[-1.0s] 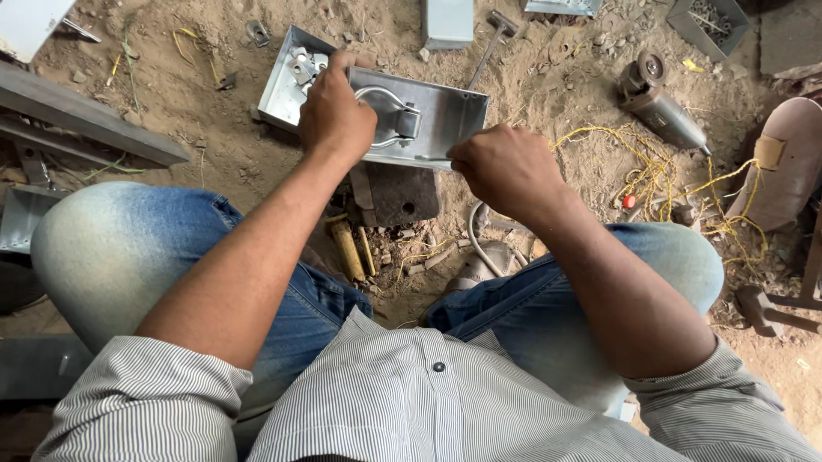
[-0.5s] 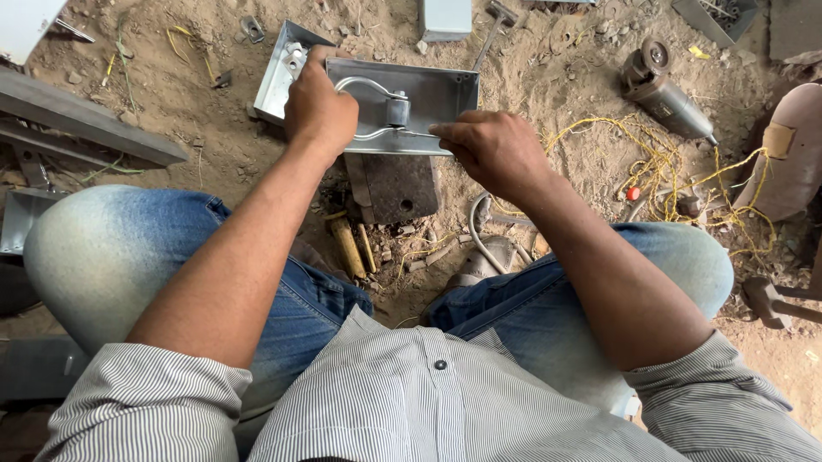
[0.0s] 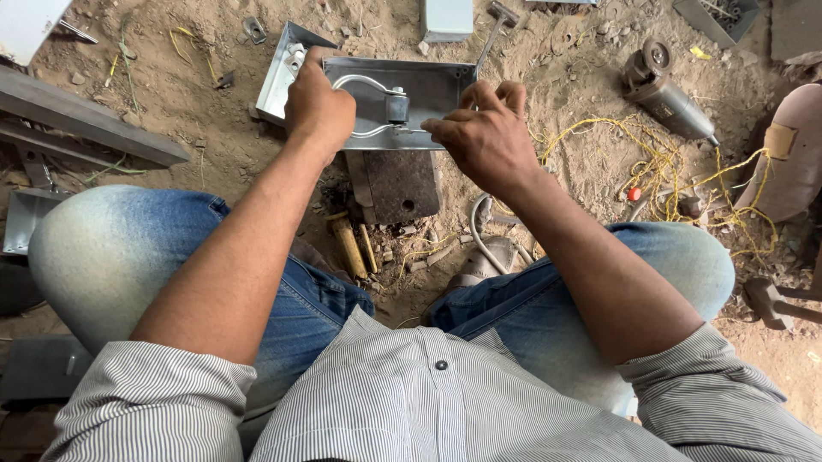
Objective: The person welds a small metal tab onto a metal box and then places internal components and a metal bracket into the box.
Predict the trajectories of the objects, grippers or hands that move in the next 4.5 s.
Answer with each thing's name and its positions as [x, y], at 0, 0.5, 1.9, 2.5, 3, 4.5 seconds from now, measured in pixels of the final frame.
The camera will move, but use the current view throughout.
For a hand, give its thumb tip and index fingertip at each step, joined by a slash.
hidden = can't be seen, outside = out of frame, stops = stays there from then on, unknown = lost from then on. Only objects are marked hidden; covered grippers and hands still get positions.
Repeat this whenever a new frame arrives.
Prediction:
open rectangular metal box: [398, 104] [401, 106] [394, 118] [391, 114] [397, 118] [392, 122]
small steel wrench: [419, 130] [416, 131] [469, 99] [472, 104] [467, 98] [465, 105]
hinged metal ring bracket: [369, 107] [371, 106] [386, 108] [409, 123] [429, 137] [395, 119]
left hand: [332, 109]/[335, 63] [337, 100]/[340, 59] [356, 87]/[384, 28] [468, 159]/[475, 82] [432, 115]/[433, 61] [386, 138]/[390, 104]
right hand: [435, 131]/[425, 125] [447, 134]/[427, 128] [462, 123]/[464, 111] [465, 121]/[460, 128] [464, 120]/[458, 121] [463, 127]/[457, 122]

